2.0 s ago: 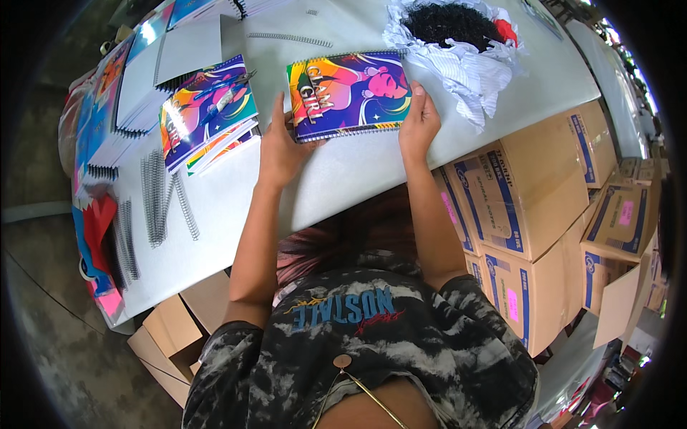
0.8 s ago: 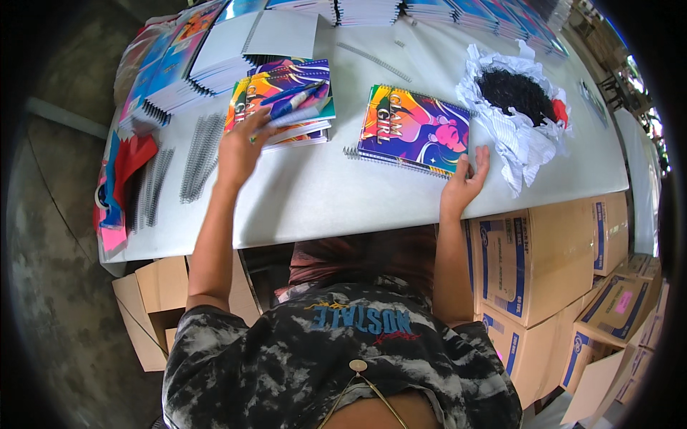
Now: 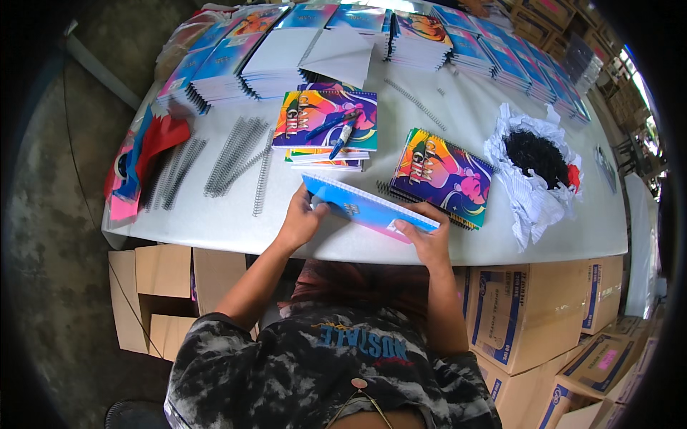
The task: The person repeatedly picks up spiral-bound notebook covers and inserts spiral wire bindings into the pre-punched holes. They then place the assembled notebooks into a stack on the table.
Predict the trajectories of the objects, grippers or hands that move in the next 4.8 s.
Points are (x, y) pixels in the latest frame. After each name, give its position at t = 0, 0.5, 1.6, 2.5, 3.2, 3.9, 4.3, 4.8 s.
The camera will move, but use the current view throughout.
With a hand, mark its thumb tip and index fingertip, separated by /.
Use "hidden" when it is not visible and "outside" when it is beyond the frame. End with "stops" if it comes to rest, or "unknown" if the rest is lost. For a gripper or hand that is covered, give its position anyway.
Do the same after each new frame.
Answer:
Glam Girl notebook with blue-pink back: (368, 209) (372, 206) (371, 204) (355, 226) (366, 236) (355, 232) (349, 235) (338, 228)
black spiral wire coil: (245, 167) (257, 151) (283, 164) (291, 183) (297, 175) (312, 195) (341, 217) (297, 205)
left hand: (327, 205)/(329, 184) (242, 144)/(244, 137) (299, 149)/(288, 170) (325, 217)/(285, 147) (338, 259)/(323, 187) (346, 286)/(341, 223) (360, 256)/(331, 187) (383, 145)/(380, 103)
right hand: (397, 219)/(399, 207) (401, 217)/(401, 198) (402, 216)/(398, 200) (385, 241)/(376, 225) (374, 248)/(376, 227) (372, 243)/(361, 226) (361, 245)/(357, 223) (334, 248)/(323, 227)

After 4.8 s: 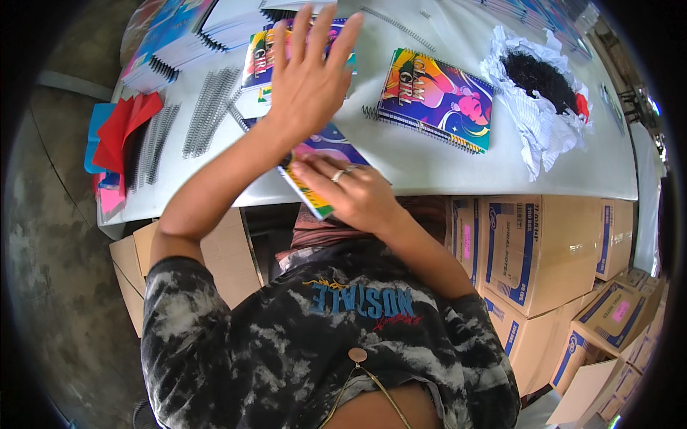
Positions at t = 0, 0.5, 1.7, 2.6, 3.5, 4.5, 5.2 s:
Glam Girl notebook with blue-pink back: (320, 161) (355, 144) (354, 148) (385, 165) (479, 67) (437, 85) (439, 86)
Glam Girl notebook with colorful cover: (274, 56) (274, 56) (274, 56) (274, 56) (274, 56) (274, 56) (298, 46)
black spiral wire coil: (258, 137) (325, 105) (311, 115) (411, 133) (457, 121) (427, 116) (429, 117)
left hand: (357, 63)/(345, 18) (361, 29)/outside (387, 211)/(391, 129) (382, 129)/(389, 119) (427, 79)/(397, 60) (400, 126)/(379, 69) (264, 80)/(262, 72)
right hand: (319, 184)/(301, 162) (376, 151)/(372, 133) (350, 180)/(347, 147) (399, 140)/(405, 129) (545, 137)/(557, 136) (496, 109)/(488, 101) (480, 131)/(506, 124)

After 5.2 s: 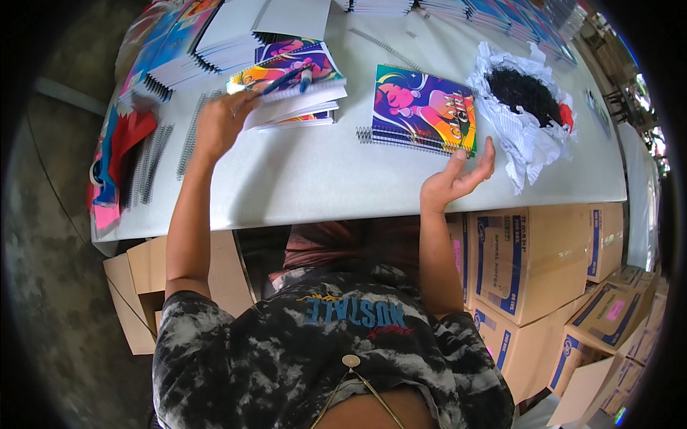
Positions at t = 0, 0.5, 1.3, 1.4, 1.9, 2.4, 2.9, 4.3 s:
Glam Girl notebook with blue-pink back: (290, 103) (285, 95) (333, 156) (335, 157) (338, 159) (339, 152) (339, 154) (332, 193)
Glam Girl notebook with colorful cover: (288, 73) (293, 74) (287, 88) stops
black spiral wire coil: hidden hidden hidden hidden (214, 116) (245, 130) (233, 131) (250, 158)
left hand: (255, 105)/(253, 97) (257, 99)/(261, 88) (289, 170)/(287, 146) (293, 170)/(288, 145) (222, 123)/(215, 123) (248, 129)/(257, 141) (249, 125)/(249, 127) (307, 231)/(290, 177)
right hand: (463, 151)/(489, 142) (405, 161)/(414, 143) (369, 169)/(369, 157) (373, 169)/(376, 157) (373, 169)/(370, 149) (376, 159)/(372, 141) (374, 164)/(369, 146) (350, 204)/(345, 180)

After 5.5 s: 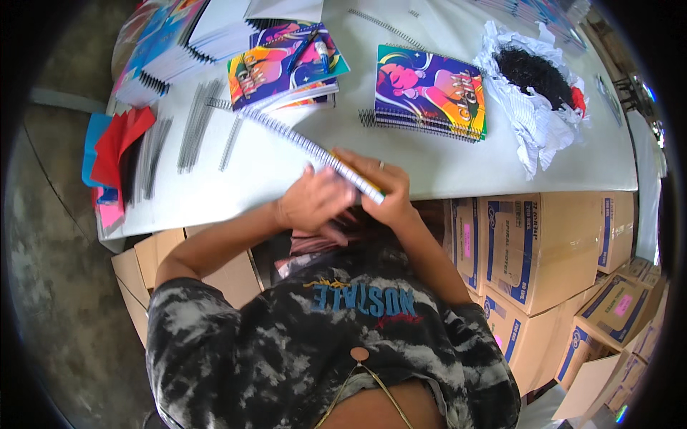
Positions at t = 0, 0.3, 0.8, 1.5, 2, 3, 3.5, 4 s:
Glam Girl notebook with blue-pink back: (317, 156) (311, 145) (303, 130) (361, 171) (442, 93) (431, 85) stops
Glam Girl notebook with blue-pink back: hidden hidden hidden hidden hidden (274, 30) (343, 141) (348, 130)
black spiral wire coil: (279, 129) (295, 130) (300, 121) (392, 129) (465, 42) (436, 51) stops
black spiral wire coil: (230, 143) (230, 143) (230, 143) (230, 143) (230, 143) (230, 143) (230, 143) (215, 111)
left hand: (345, 237)/(347, 187) (353, 232)/(348, 179) (376, 219)/(354, 145) (352, 128)/(357, 115) (392, 59)/(384, 60) (244, 49)/(242, 37) (291, 152)/(276, 119) (220, 102)/(221, 99)
right hand: (346, 180)/(341, 152) (338, 179)/(332, 147) (340, 188)/(334, 152) (377, 138)/(386, 128) (533, 113)/(547, 98) (462, 123)/(476, 106) (388, 141)/(386, 123) (384, 134)/(381, 115)

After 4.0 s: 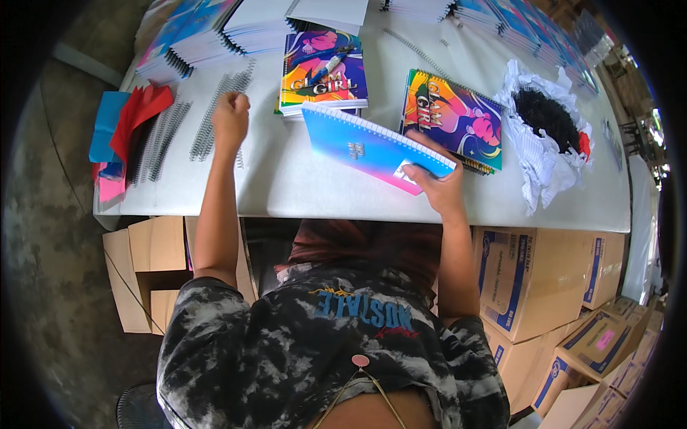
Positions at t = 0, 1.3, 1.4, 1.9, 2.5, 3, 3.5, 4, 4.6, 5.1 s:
Glam Girl notebook with blue-pink back: (374, 150) (370, 158) (367, 158) (357, 179) (368, 186) (366, 181) (357, 187) (338, 149) (378, 214) (377, 198)
black spiral wire coil: (243, 107) (290, 118) (291, 117) (282, 126) (295, 132) (272, 125) (309, 147) (327, 127) (386, 213) (415, 177)
left hand: (246, 99)/(247, 96) (298, 125)/(307, 94) (305, 124)/(303, 83) (320, 199)/(295, 132) (335, 205)/(316, 143) (348, 169)/(336, 134) (352, 207)/(345, 147) (368, 220)/(367, 167) (373, 224)/(378, 170) (374, 163)/(377, 155)
right hand: (407, 160)/(406, 141) (402, 170)/(394, 151) (401, 173)/(393, 153) (377, 193)/(374, 171) (375, 197)/(370, 176) (370, 188)/(368, 165) (372, 190)/(362, 165) (368, 187)/(365, 158) (363, 231)/(383, 156) (384, 176)/(397, 165)

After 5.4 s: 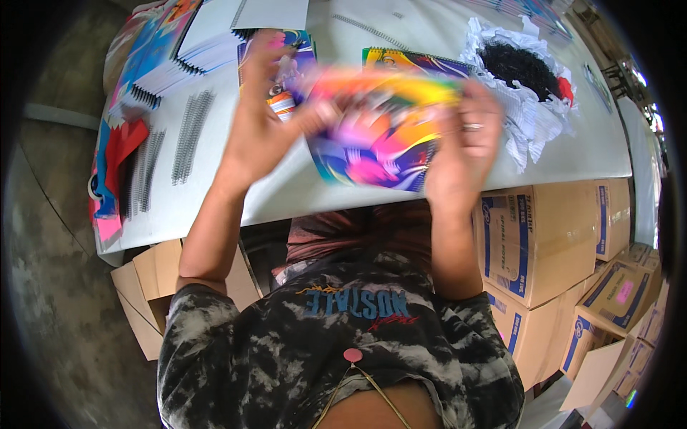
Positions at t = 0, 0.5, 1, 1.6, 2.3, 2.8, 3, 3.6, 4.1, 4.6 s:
Glam Girl notebook with blue-pink back: (381, 129) (415, 91) (418, 88) stops
Glam Girl notebook with blue-pink back: hidden hidden hidden (289, 107) (285, 94) (362, 78) (304, 172) (324, 144) (323, 137) (324, 135)
black spiral wire coil: (435, 145) (410, 126) (413, 124) (406, 121) stops
black spiral wire coil: hidden hidden hidden hidden hidden hidden hidden (194, 130) (182, 116) (229, 126)
left hand: (333, 113)/(297, 64) (374, 105)/(359, 95) (382, 123)/(361, 105) (281, 112)/(281, 94) (270, 97)/(269, 89) (267, 149)/(243, 125) (270, 167)/(265, 134) (208, 121)/(203, 118) (191, 114)/(190, 111) (235, 115)/(242, 142)
right hand: (430, 113)/(447, 97) (461, 124)/(474, 114) (456, 113)/(473, 109) (479, 132)/(500, 128) (398, 153)/(407, 138) (376, 129)/(368, 100) (355, 169)/(341, 154) (361, 153)/(354, 135) (361, 144)/(355, 124) (361, 143)/(354, 124)

